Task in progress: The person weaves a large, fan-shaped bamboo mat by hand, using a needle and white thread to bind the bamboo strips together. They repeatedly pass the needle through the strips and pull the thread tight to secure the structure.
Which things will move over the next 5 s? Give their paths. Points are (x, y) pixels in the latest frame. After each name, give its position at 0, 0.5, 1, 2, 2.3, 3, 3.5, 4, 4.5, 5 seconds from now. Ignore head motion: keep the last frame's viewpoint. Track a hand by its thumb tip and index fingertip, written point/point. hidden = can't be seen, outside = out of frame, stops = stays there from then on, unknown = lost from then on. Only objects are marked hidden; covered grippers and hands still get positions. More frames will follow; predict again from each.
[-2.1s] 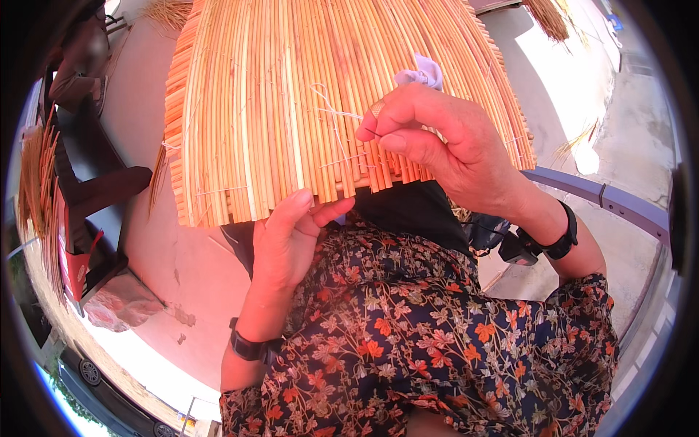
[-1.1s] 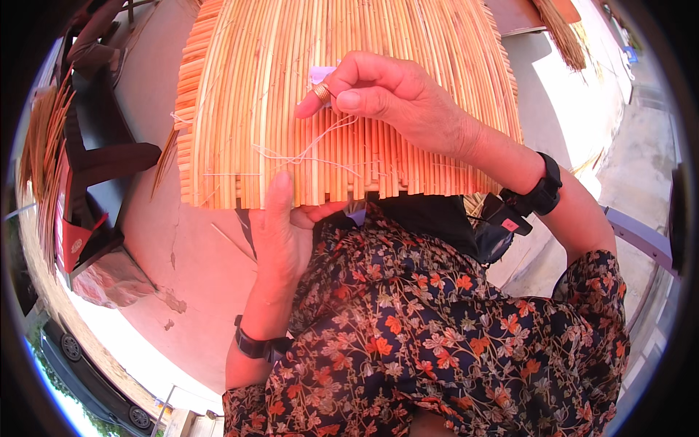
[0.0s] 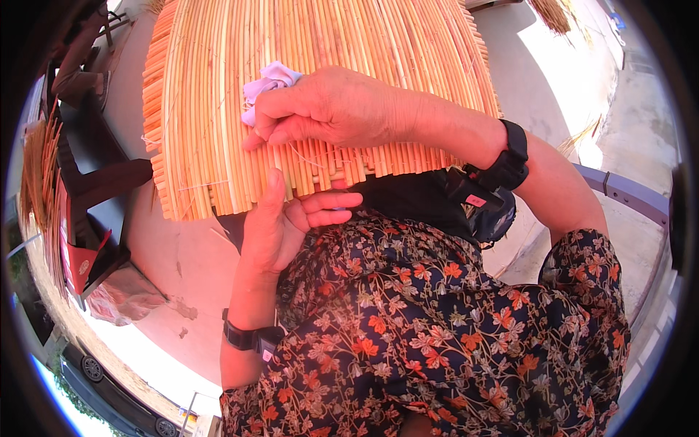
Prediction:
bamboo strip mat: (317, 71) (313, 93) (303, 99) (313, 92) (313, 92) (315, 93) (316, 94) (312, 96) (307, 96) (322, 80)
needle with white thread: (265, 143) (276, 98) (394, 102) (351, 171) (346, 159) (342, 162) (342, 162) hidden hidden hidden
left hand: (288, 171)/(322, 164) (317, 179)/(327, 171) (311, 176)/(325, 178) (308, 169)/(322, 172) (311, 168)/(323, 170) (317, 169)/(328, 168) (321, 167)/(333, 170) (325, 166)/(335, 167) (322, 165)/(332, 160) (327, 162)/(338, 166)
right hand: (276, 139)/(278, 133) (291, 92)/(284, 99) (415, 98)/(415, 96) (375, 166)/(378, 162) (369, 160)/(374, 156) (367, 163)/(381, 157) (371, 166)/(384, 158) (353, 180)/(363, 165) (352, 184)/(356, 175) (348, 150)/(346, 136)

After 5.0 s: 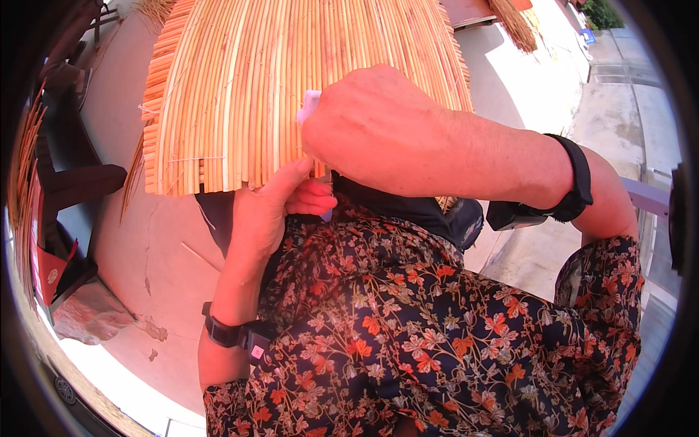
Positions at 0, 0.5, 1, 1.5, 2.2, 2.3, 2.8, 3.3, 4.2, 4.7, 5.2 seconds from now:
bamboo strip mat: (303, 72) (297, 67) (294, 65) (297, 61) (305, 55) (307, 55) (313, 56) (331, 87) (353, 108) (373, 102) (370, 109)
needle with white thread: hidden hidden hidden hidden hidden hidden hidden (324, 175) (329, 207) (326, 216) (324, 218)
left hand: (303, 161)/(314, 167) (301, 158)/(316, 167) (298, 156)/(317, 156) (298, 159)/(307, 152) (295, 154)/(302, 142) (291, 152)/(299, 140) (282, 147)/(293, 138) (287, 172)/(307, 177) (289, 191)/(325, 206) (300, 184)/(323, 220) (300, 190)/(323, 220)
right hand: (330, 143)/(328, 128) (340, 143)/(340, 125) (342, 168)/(345, 161) (336, 175)/(341, 169) (320, 181)/(326, 162) (320, 178)/(325, 158) (298, 179)/(293, 136) (358, 202)/(346, 195) (380, 223)/(355, 206) (353, 229)/(336, 214) (331, 220)/(321, 208)

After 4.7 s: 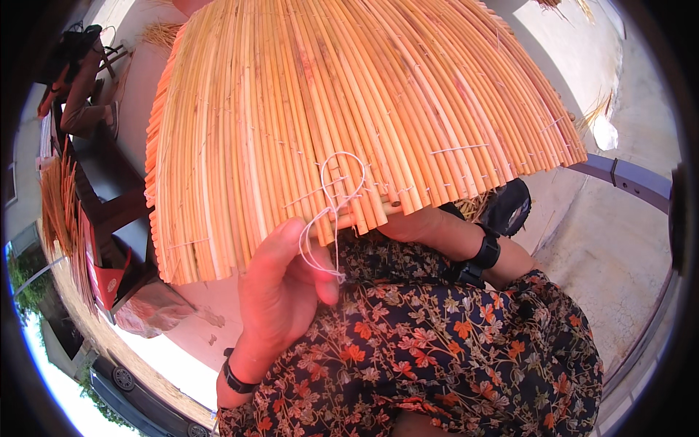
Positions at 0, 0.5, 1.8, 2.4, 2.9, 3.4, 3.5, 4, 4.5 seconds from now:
bamboo strip mat: (341, 111) (345, 112) (347, 118) (346, 113) (334, 107) (334, 102) (335, 102) (333, 97) (333, 88)
needle with white thread: (334, 211) (335, 209) (351, 193) (354, 180) hidden hidden hidden hidden hidden
left hand: (283, 222)/(311, 248) (290, 217)/(316, 240) (308, 218)/(334, 228) (315, 212)/(339, 224) (323, 203)/(345, 213) (306, 260)/(310, 232) (295, 221)/(305, 187) (299, 213)/(308, 187) (304, 198)/(316, 166)
right hand: (361, 221)/(344, 207) (341, 212)/(331, 199) (461, 145)/(428, 136) (470, 135)/(443, 115) (448, 148)/(447, 117) (424, 145)/(418, 122) (424, 145)/(419, 122) (426, 140)/(421, 119) (434, 126)/(427, 106)

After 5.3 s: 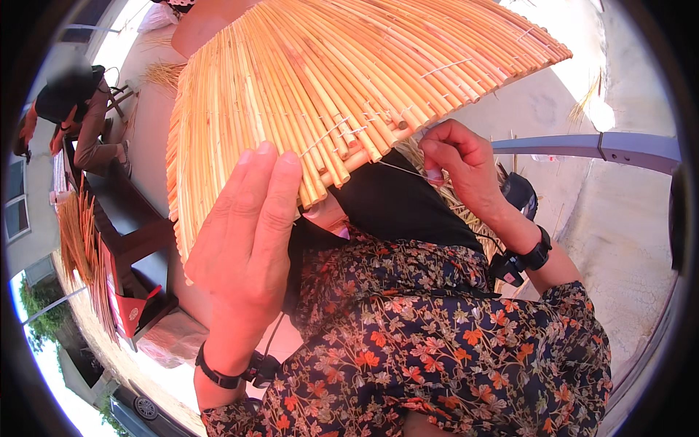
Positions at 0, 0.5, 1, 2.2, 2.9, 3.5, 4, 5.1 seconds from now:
bamboo strip mat: (328, 79) outside hidden outside outside outside outside hidden
needle with white thread: (415, 169) (197, 64) (127, 39) hidden (88, 34) (100, 33) (92, 42) (115, 148)
left hand: (268, 199)/(283, 154) (84, 144)/(72, 97) unknown
right hand: (428, 145)/(422, 150) (246, 64)/(237, 80) (169, 43)/(157, 51) (124, 27)/(108, 26) (142, 37)/(108, 34) (152, 38)/(113, 27) (151, 45)/(103, 38) (164, 163)/(116, 152)

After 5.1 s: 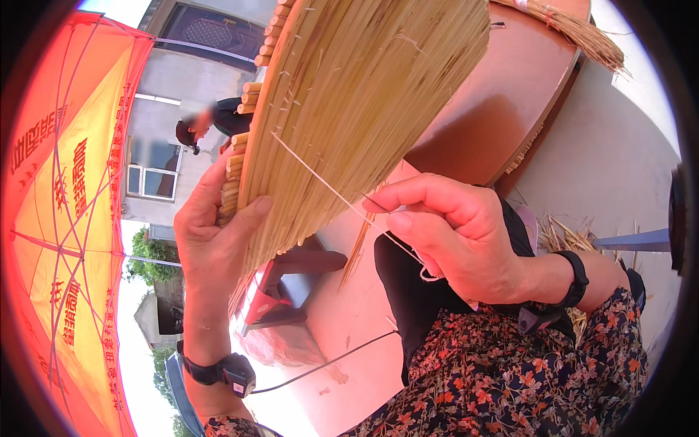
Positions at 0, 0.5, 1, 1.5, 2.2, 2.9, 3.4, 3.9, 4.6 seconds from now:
bamboo strip mat: (349, 98) (275, 199) (276, 212) (309, 195) (347, 178) (523, 242) (532, 249) (531, 255) (527, 257)
needle with white thread: (376, 204) (298, 298) (248, 306) (272, 314) (302, 316) (521, 333) (526, 357) stops
left hand: (264, 203)/(242, 148) (250, 298)/(218, 263) (270, 318)/(237, 285) (303, 325)/(249, 291) (316, 327)/(265, 293) (472, 345)/(498, 329) (481, 346)/(506, 336) (489, 348)/(512, 336) (491, 350)/(512, 335)
right hand: (399, 219)/(373, 205) (329, 304)/(299, 294) (280, 312)/(250, 304) (313, 320)/(279, 312) (353, 316)/(311, 311) (534, 340)/(521, 329) (535, 337)/(526, 334) (535, 332)/(526, 332) (535, 330)/(528, 332)

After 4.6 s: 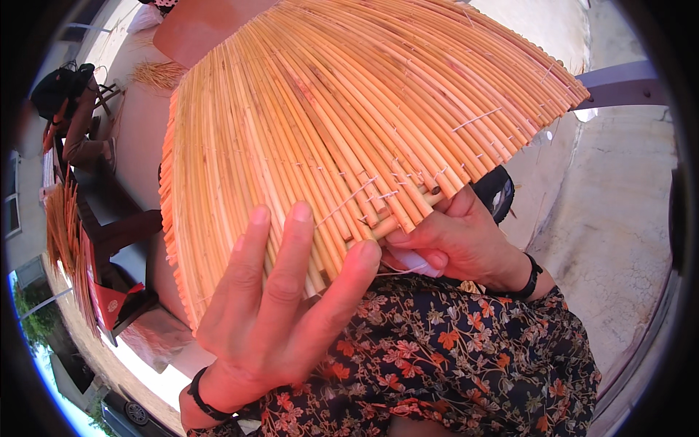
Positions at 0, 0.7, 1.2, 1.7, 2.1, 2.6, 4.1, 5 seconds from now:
bamboo strip mat: (339, 111) (125, 36) (92, 25) (92, 25) (91, 29) (119, 49) (297, 124) (300, 135)
needle with white thread: (399, 271) (304, 170) hidden hidden hidden (69, 207) hidden hidden
left hand: (325, 275)/(349, 243) (91, 228)/(31, 171) unknown
right hand: (392, 227)/(381, 234) (344, 191)/(300, 169) (45, 155)/(37, 152) (31, 161)/(26, 150) unknown

